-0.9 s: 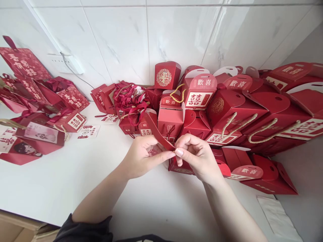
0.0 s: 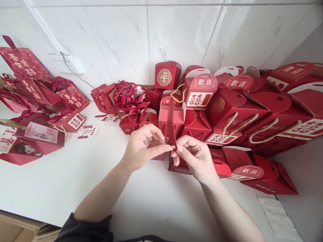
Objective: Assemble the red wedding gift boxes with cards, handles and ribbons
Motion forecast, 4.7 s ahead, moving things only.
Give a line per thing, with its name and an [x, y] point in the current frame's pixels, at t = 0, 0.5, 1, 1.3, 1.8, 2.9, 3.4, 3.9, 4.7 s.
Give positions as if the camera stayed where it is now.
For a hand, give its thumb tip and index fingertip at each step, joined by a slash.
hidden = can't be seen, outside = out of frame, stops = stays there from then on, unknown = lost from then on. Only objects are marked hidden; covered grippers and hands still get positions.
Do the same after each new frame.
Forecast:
red floral gift box with gold characters: [156, 153] [156, 153] [156, 153] [156, 153] [156, 153] [156, 153] [156, 153] [156, 153] [141, 167]
dark red handle strap: [171, 124] [204, 138] [196, 136] [189, 134] [195, 141] [167, 125] [168, 136] [157, 141] [144, 134]
small gold fastener: [173, 147] hidden hidden hidden hidden hidden hidden [190, 157] [169, 158]
left hand: [173, 150]/[167, 146] [170, 147]/[175, 140] [168, 145]/[172, 135] [168, 144]/[172, 135] [167, 145]/[173, 136] [173, 146]/[173, 136] [176, 160]/[179, 146] [163, 150]/[163, 130] [141, 147]/[143, 156]
right hand: [175, 149]/[174, 154] [178, 150]/[175, 145] [175, 148]/[171, 144] [173, 148]/[170, 144] [176, 147]/[171, 144] [182, 146]/[179, 141] [180, 160]/[174, 157] [194, 160]/[192, 157] [174, 160]/[170, 160]

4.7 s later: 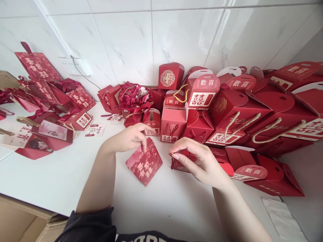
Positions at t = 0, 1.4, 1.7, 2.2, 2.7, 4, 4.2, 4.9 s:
red floral gift box with gold characters: [144, 162] [151, 164] [150, 166] [152, 165] [153, 169] [157, 188] [157, 188] [155, 185]
dark red handle strap: [148, 132] [155, 149] [156, 151] [158, 152] [146, 156] [154, 154] stops
small gold fastener: [171, 154] hidden hidden [159, 152] hidden [152, 166] [151, 164] [152, 163]
left hand: [145, 144]/[147, 153] [149, 146]/[153, 149] [150, 151]/[156, 152] [154, 154]/[156, 154] [156, 162]/[154, 160] [151, 168]/[151, 166] [150, 166]/[149, 165] [152, 164]/[150, 160]
right hand: [176, 156]/[173, 156] [164, 158]/[162, 158] [163, 157]/[162, 159] [163, 156]/[162, 157] [173, 162]/[168, 162] [159, 154]/[159, 158] [158, 156]/[159, 160] [159, 157]/[159, 163]

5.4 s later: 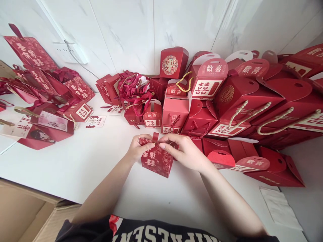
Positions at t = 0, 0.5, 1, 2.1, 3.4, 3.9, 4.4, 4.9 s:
red floral gift box with gold characters: [157, 159] [154, 179] [156, 150] [159, 151] [179, 151] [176, 150] [169, 149] [158, 113]
dark red handle strap: [155, 138] [151, 144] [160, 134] [159, 139] [172, 121] [173, 126] [173, 118] [171, 117]
left hand: [154, 146]/[153, 144] [151, 153]/[152, 155] [153, 141]/[157, 137] [158, 145]/[160, 142] [172, 130]/[172, 135] [171, 136]/[174, 126] [167, 129]/[164, 137] [157, 124]/[162, 122]
right hand: [163, 144]/[161, 148] [156, 153]/[156, 153] [162, 140]/[163, 143] [163, 139]/[161, 138] [183, 130]/[184, 131] [179, 134]/[177, 133] [180, 131]/[182, 121] [168, 124]/[167, 126]

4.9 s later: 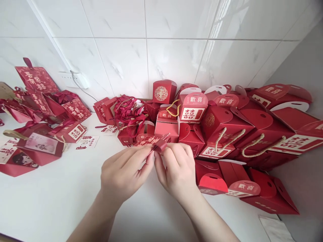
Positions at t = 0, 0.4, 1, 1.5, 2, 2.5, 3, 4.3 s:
red floral gift box with gold characters: [149, 142] [151, 142] [152, 150] [154, 163] [156, 169] [158, 171] [159, 174] [147, 180]
dark red handle strap: [160, 145] [163, 145] [164, 141] [160, 143] [159, 146] [161, 146] [160, 151] [150, 153]
left hand: [148, 152]/[151, 151] [152, 152]/[155, 151] [151, 146]/[151, 150] [154, 150]/[157, 150] [151, 154]/[152, 158] [153, 155]/[152, 162] [154, 158]/[150, 165] [150, 162]/[142, 169]
right hand: [158, 152]/[157, 155] [160, 152]/[162, 159] [160, 155]/[160, 160] [163, 152]/[161, 156] [157, 158]/[163, 149] [163, 155]/[163, 154] [162, 157]/[163, 157] [161, 156]/[154, 150]

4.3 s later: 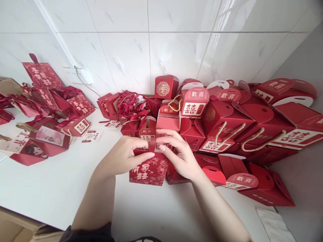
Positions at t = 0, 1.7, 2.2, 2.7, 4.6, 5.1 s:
red floral gift box with gold characters: [149, 167] [59, 145] stops
white card with red print: [92, 136] [107, 141] [131, 158] stops
plain red folding gift box: [106, 106] [106, 106] [106, 104] [108, 99] [110, 150] [106, 141]
left hand: [152, 153]/[144, 159] [114, 140]/[111, 135] [109, 106]/[107, 105] [106, 96]/[105, 99] unknown
right hand: [162, 147]/[156, 142] [172, 149]/[166, 149] [171, 148]/[166, 147] [174, 144]/[168, 143] [143, 164]/[143, 166] [143, 163]/[143, 162]

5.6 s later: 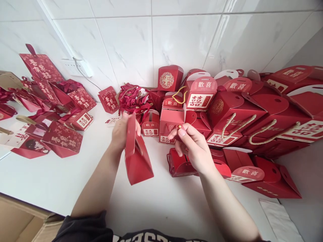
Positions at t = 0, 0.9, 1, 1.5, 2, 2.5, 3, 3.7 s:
plain red folding gift box: [137, 153] [157, 159] stops
thin red strap: hidden [157, 122] [134, 83] hidden hidden hidden hidden hidden
dark red handle strap: hidden hidden hidden hidden hidden hidden [127, 87] [158, 131]
left hand: [136, 116]/[143, 132] [149, 118]/[149, 114] [128, 87]/[128, 84] [139, 97]/[139, 96] [135, 100]/[136, 98] [140, 97]/[136, 97] [118, 83]/[127, 86] [172, 148]/[175, 146]
right hand: [178, 130]/[175, 137] [171, 135]/[169, 130] [178, 130]/[176, 126] [179, 129]/[177, 127] [182, 128]/[178, 129] [183, 128]/[180, 130] [182, 129]/[179, 132] [175, 156]/[170, 149]

